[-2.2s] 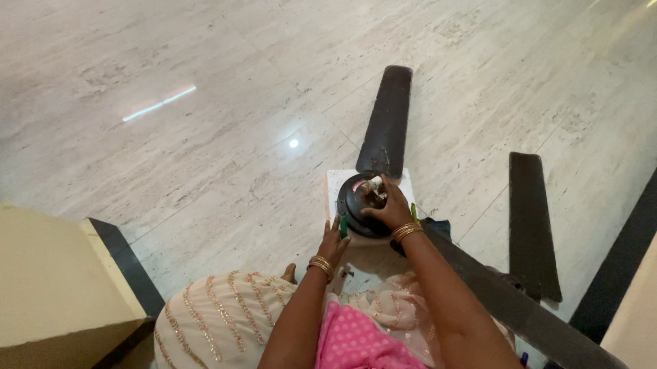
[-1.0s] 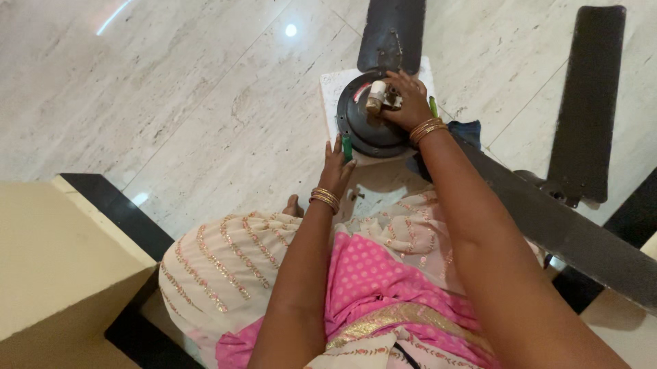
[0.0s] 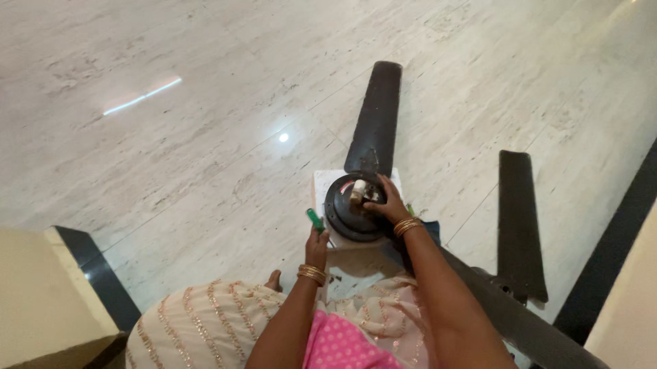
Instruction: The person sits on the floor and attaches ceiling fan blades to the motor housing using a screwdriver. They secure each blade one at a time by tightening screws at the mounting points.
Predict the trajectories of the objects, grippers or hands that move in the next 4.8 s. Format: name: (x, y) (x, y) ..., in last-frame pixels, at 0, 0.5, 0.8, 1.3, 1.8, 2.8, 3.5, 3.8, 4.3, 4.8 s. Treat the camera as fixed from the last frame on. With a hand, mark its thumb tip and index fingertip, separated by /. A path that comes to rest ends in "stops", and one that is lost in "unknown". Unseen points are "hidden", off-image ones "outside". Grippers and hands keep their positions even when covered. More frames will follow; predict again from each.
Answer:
black ceiling fan motor with two blades: (357, 207) (358, 204) (356, 208) (357, 206) (358, 195) (357, 200) (369, 195) stops
white foam box: (358, 211) (355, 209) (355, 211) (356, 209) (357, 197) (356, 202) (364, 199) stops
green-handled screwdriver: (317, 223) (316, 220) (315, 209) (320, 203) (287, 208) (306, 215) (361, 231) (353, 229) (353, 238) (348, 242)
left hand: (329, 231)/(323, 217) (328, 224)/(326, 216) (320, 208)/(323, 201) (323, 203)/(325, 196) (290, 206)/(300, 207) (311, 214)/(318, 219) (362, 244)/(354, 237) (356, 241)/(352, 233) (353, 251)/(346, 236) (344, 254)/(336, 245)
right hand: (365, 206)/(379, 174) (382, 185)/(383, 184) (379, 189)/(387, 198) (377, 190)/(387, 199) (386, 183)/(395, 187) (392, 185)/(396, 180) (475, 270)/(474, 261) (479, 273)/(485, 261) (494, 269)/(500, 252) (494, 270)/(512, 265)

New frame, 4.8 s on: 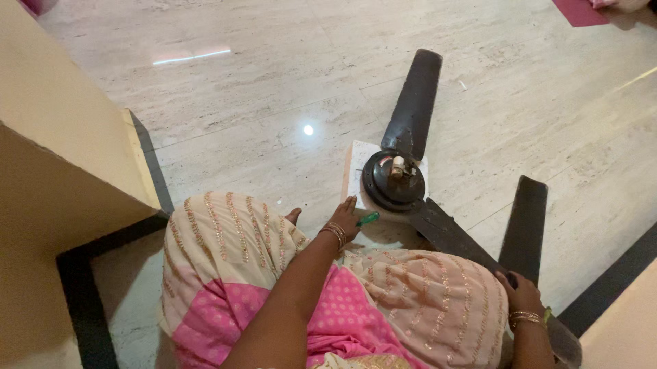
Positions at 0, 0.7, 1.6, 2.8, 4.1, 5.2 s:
black fan blade: (525, 234) (525, 234) (525, 234) (571, 232) (335, 196) (372, 119)
green-handled screwdriver: (365, 220) (363, 226) (360, 232) (365, 231) (321, 173) (344, 181)
left hand: (360, 229)/(354, 222) (358, 234)/(356, 227) (358, 241)/(353, 234) (358, 242)/(354, 236) (334, 179)/(340, 183) (354, 190)/(353, 183)
right hand: (495, 270)/(512, 274) (532, 250)/(571, 247) (550, 259)/(584, 264) (610, 290)/(604, 296) (373, 256)/(376, 246) (372, 229)/(373, 218)

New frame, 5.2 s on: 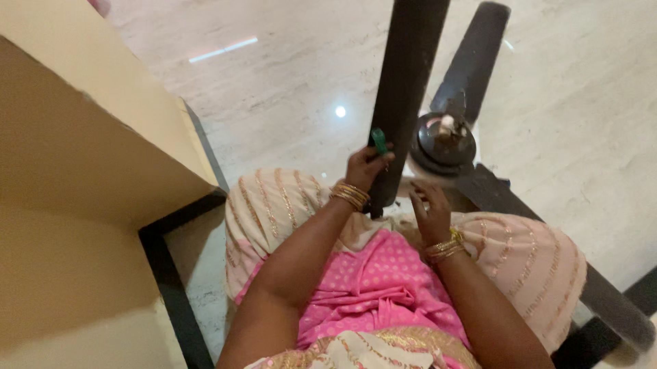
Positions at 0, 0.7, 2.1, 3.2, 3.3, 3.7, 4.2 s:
black ceiling fan motor with two blades: (443, 144) (443, 144) (443, 143) (435, 141) (434, 142) (428, 134) (428, 134)
white foam box: (435, 151) (435, 151) (435, 151) (427, 147) (427, 147) (422, 138) (422, 138)
black fan blade: (408, 77) (340, 76) (347, 59) (275, 39) (271, 53) (284, 79) (298, 109)
green-handled screwdriver: (381, 146) (341, 126) (348, 130) (304, 96) (298, 97) (300, 104) (312, 119)
left hand: (392, 155)/(390, 147) (355, 130)/(352, 125) (362, 134)/(359, 127) (316, 94)/(313, 88) (308, 92)/(307, 87) (306, 99)/(310, 93) (321, 116)/(321, 119)
right hand: (412, 193)/(413, 182) (387, 204)/(386, 200) (408, 162)/(417, 165) (401, 169)/(407, 182) (402, 164)/(407, 180) (390, 163)/(386, 170) (396, 153)/(392, 159)

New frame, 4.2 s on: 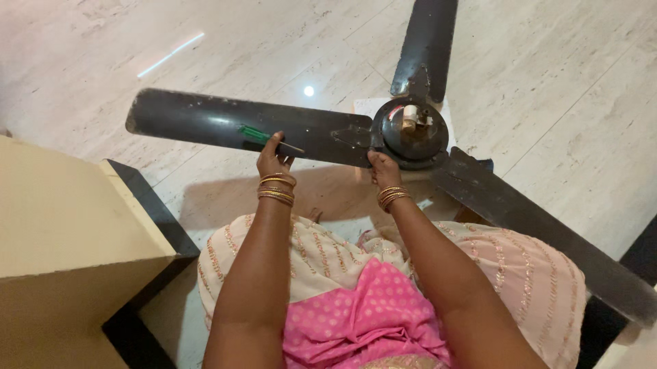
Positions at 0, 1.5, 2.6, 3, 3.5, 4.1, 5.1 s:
black fan blade: (251, 126) (275, 178) (266, 185) stops
green-handled screwdriver: (268, 139) (350, 152) (347, 148) (348, 146) (347, 144) (353, 148) (360, 146)
small dark screw: hidden hidden hidden hidden (364, 188) (366, 143) (368, 148)
left hand: (276, 135)/(279, 135) (348, 163)/(343, 153) (345, 158)/(341, 147) (346, 157)/(341, 147) (346, 154)/(341, 145) (350, 157)/(347, 148) (355, 156)/(355, 148)
right hand: (371, 153)/(368, 160) (365, 163)/(367, 170) (368, 197)/(367, 194) (361, 202)/(360, 198) (363, 190)/(362, 186) (369, 144)/(369, 140) (371, 147)/(373, 145)

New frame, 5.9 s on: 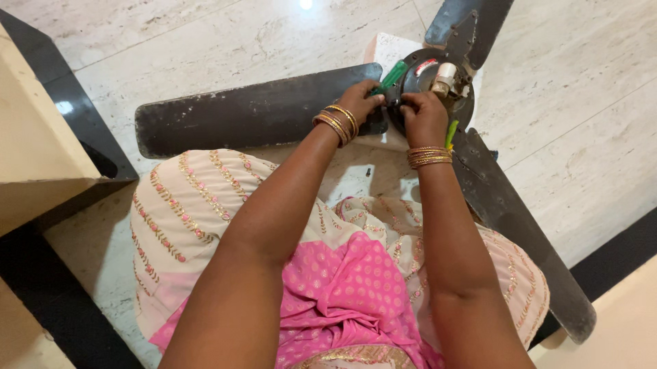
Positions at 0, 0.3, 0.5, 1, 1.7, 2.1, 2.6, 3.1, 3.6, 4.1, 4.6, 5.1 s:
green-handled screwdriver: (387, 81) (406, 91) (442, 85) (476, 83) (440, 86) (426, 91) (421, 90) (427, 87) (412, 89) (416, 91) stops
left hand: (382, 99)/(382, 92) (399, 106)/(403, 90) (398, 100)/(394, 82) (387, 104)/(387, 99) (386, 106)/(387, 99) (386, 108)/(388, 99) (386, 107)/(389, 99) (390, 106)/(388, 100) (386, 106)/(386, 102) (391, 109)/(389, 105) (385, 108)/(387, 100) (385, 108)/(388, 101)
right hand: (402, 108)/(406, 98) (408, 88)/(408, 78) (454, 75)/(451, 76) (490, 74)/(490, 71) (437, 79)/(452, 66) (424, 89)/(437, 71) (413, 90)/(427, 72) (414, 85)/(432, 65) (405, 93)/(419, 73) (408, 101)/(419, 72) (411, 88)/(420, 65) (413, 87)/(427, 73)

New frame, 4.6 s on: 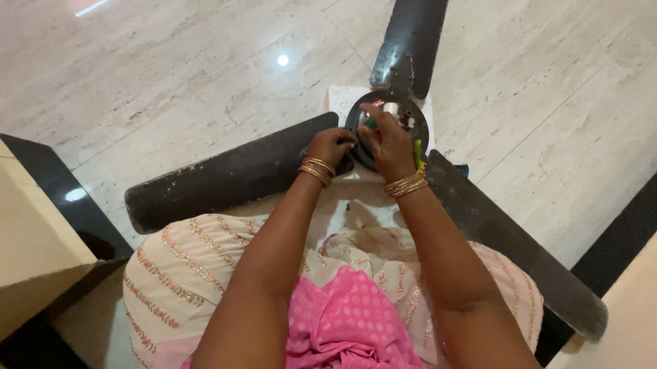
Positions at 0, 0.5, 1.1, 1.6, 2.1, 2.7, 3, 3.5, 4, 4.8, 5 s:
right hand: (362, 127)/(365, 107) (363, 127)/(372, 113) (362, 125)/(372, 111) (367, 127)/(370, 111) (371, 132)/(360, 104) (356, 126)/(380, 115) (374, 129)/(368, 108) (366, 128)/(367, 112) (365, 126)/(375, 108) (369, 132)/(371, 113) (364, 127)/(383, 115)

